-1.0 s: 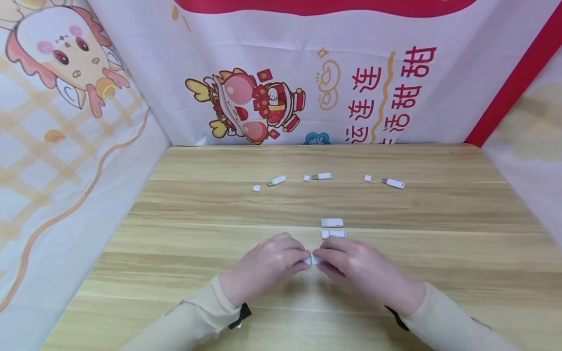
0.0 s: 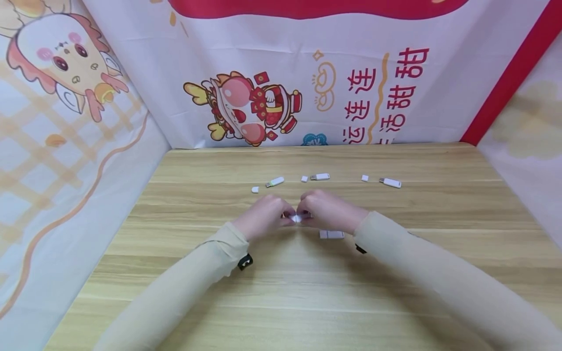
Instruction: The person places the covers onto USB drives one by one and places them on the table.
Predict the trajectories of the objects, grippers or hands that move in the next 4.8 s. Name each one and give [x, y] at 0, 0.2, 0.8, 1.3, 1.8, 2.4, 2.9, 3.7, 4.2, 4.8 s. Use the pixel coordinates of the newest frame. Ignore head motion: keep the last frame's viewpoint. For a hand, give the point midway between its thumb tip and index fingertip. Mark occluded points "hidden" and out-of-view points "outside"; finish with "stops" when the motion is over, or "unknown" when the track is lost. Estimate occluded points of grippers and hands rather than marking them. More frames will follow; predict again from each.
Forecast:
white USB drive with green band: [276, 181] [276, 181] [276, 181] [276, 181] [276, 181] [276, 181] [276, 181] [272, 184] [286, 181] [316, 211]
rounded white USB cap: [255, 189] [255, 189] [255, 189] [255, 189] [255, 189] [255, 189] [255, 189] [259, 189] [262, 194] [280, 220]
left hand: [292, 222] [292, 223] [290, 225] [290, 226] [290, 226] [278, 208] [251, 189] [257, 192] [261, 198] [279, 225]
right hand: [295, 221] [294, 221] [293, 223] [294, 222] [294, 222] [294, 211] [276, 181] [270, 184] [284, 186] [314, 216]

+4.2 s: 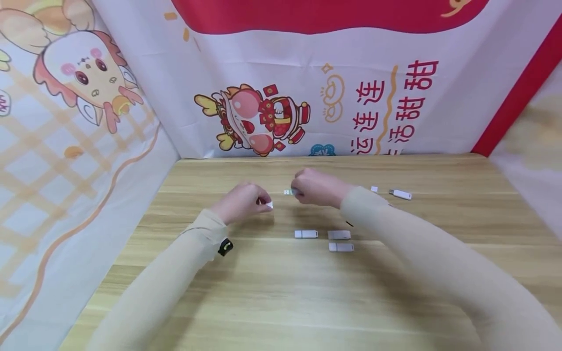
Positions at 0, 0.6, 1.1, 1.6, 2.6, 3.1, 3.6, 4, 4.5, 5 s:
white USB drive with green band: [294, 192] [325, 223] [344, 255] [352, 268] [343, 276] [338, 275] [332, 274] [330, 270] [325, 266] [318, 270]
rounded white USB cap: [270, 205] [288, 231] [305, 262] [312, 271] [318, 276] [319, 275] [318, 274] [318, 271] [315, 267] [310, 270]
left hand: [268, 208] [286, 236] [303, 263] [309, 272] [317, 277] [317, 276] [317, 276] [317, 273] [312, 268] [308, 270]
right hand: [291, 196] [322, 228] [341, 256] [348, 270] [340, 278] [333, 276] [329, 275] [327, 272] [323, 268] [317, 271]

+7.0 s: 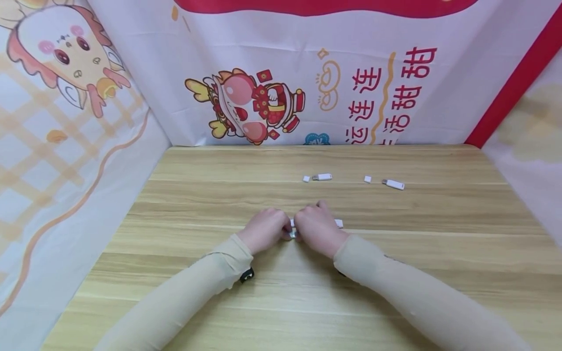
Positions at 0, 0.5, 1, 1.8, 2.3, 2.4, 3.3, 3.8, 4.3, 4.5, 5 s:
white USB drive: [322, 176] [322, 176] [322, 176] [322, 176] [322, 176] [322, 176] [336, 180] [357, 229] [373, 257] [375, 260] [374, 270]
white USB cap: [306, 178] [306, 178] [306, 178] [306, 178] [306, 178] [306, 178] [309, 182] [310, 217] [323, 254] [327, 260] [332, 262]
left hand: [287, 236] [289, 236] [288, 236] [286, 220] [300, 182] [303, 179] [305, 185] [307, 221] [320, 255] [324, 262] [328, 264]
right hand: [299, 234] [300, 232] [298, 230] [318, 205] [321, 173] [318, 173] [330, 183] [352, 231] [363, 258] [366, 263] [367, 272]

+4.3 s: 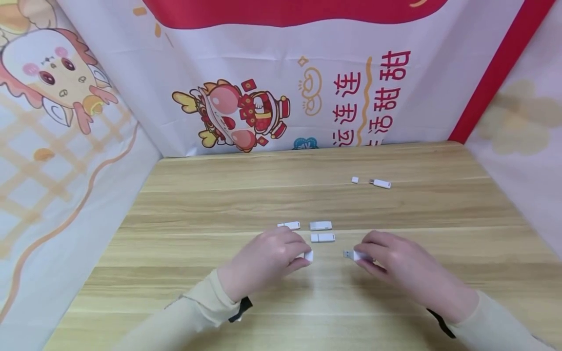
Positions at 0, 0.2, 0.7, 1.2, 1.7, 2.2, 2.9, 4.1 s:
white USB drive: [357, 255] [357, 259] [356, 268] [354, 267] [356, 266] [354, 264] [353, 260] [359, 215]
white USB cap: [309, 255] [313, 262] [317, 263] [328, 264] [338, 264] [341, 264] [348, 261] [355, 215]
left hand: [307, 257] [311, 263] [315, 265] [326, 265] [335, 265] [338, 265] [343, 259] [348, 215]
right hand: [348, 257] [351, 262] [350, 270] [349, 270] [350, 269] [349, 267] [351, 260] [355, 217]

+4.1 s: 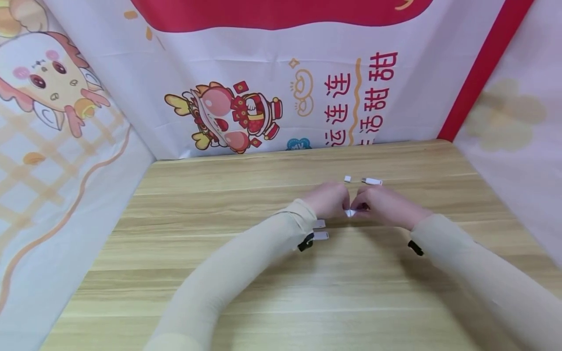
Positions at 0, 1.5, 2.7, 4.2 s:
white USB drive: [372, 181] [372, 181] [372, 181] [377, 193]
white USB cap: [347, 178] [347, 178] [347, 178] [336, 190]
left hand: [340, 213] [337, 217] [343, 176] [335, 195]
right hand: [348, 215] [346, 221] [370, 177] [372, 196]

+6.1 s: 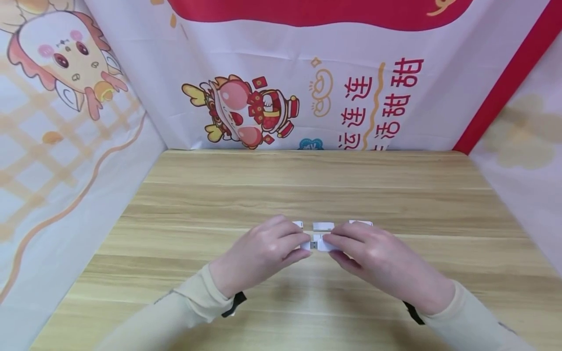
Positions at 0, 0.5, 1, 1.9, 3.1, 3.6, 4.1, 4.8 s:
white USB drive: [324, 245] [324, 245] [322, 245] [323, 251] [328, 261] [352, 251] [364, 239] [363, 238]
white USB cap: [306, 245] [308, 246] [311, 246] [311, 250] [320, 261] [346, 250] [360, 239] [360, 238]
left hand: [307, 248] [308, 249] [311, 249] [308, 252] [319, 263] [343, 252] [352, 240] [349, 233]
right hand: [321, 247] [321, 247] [318, 248] [320, 252] [329, 262] [351, 254] [361, 241] [363, 242]

